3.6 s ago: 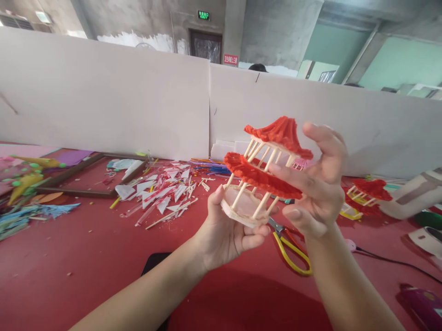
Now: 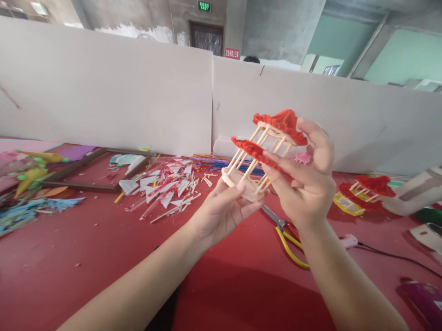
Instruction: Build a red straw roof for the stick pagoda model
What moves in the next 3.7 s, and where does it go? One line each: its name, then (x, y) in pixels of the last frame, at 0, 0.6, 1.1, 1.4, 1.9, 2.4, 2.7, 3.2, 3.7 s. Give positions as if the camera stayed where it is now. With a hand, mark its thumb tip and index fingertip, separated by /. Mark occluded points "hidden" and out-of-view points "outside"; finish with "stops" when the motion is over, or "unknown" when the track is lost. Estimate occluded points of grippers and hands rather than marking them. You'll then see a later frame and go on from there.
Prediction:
two-tier stick pagoda model with red roofs: (265, 156) (270, 164) (263, 154) (261, 153) (255, 151) (260, 154) (258, 151) (260, 152) (256, 155)
left hand: (246, 179)/(252, 173) (249, 179)/(249, 190) (236, 170)/(255, 185) (236, 169)/(258, 184) (224, 163)/(252, 182) (220, 161)/(259, 183) (220, 161)/(261, 184) (220, 163)/(260, 180) (219, 163)/(262, 184)
right hand: (270, 165)/(262, 155) (247, 204)/(258, 147) (272, 198)/(271, 144) (259, 202)/(264, 149) (276, 192)/(283, 136) (266, 199)/(278, 144) (282, 173)/(287, 154) (283, 172)/(283, 165) (298, 166)/(290, 163)

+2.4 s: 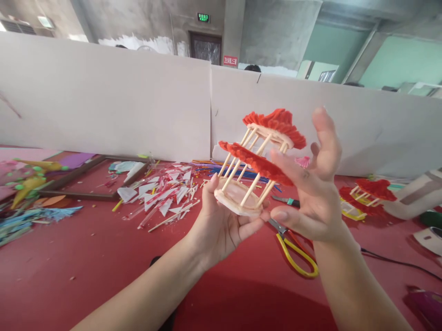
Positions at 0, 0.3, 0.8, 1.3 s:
right hand: (265, 210)/(275, 155) (280, 182)/(285, 164) (282, 181)/(281, 175) (296, 175)/(288, 173)

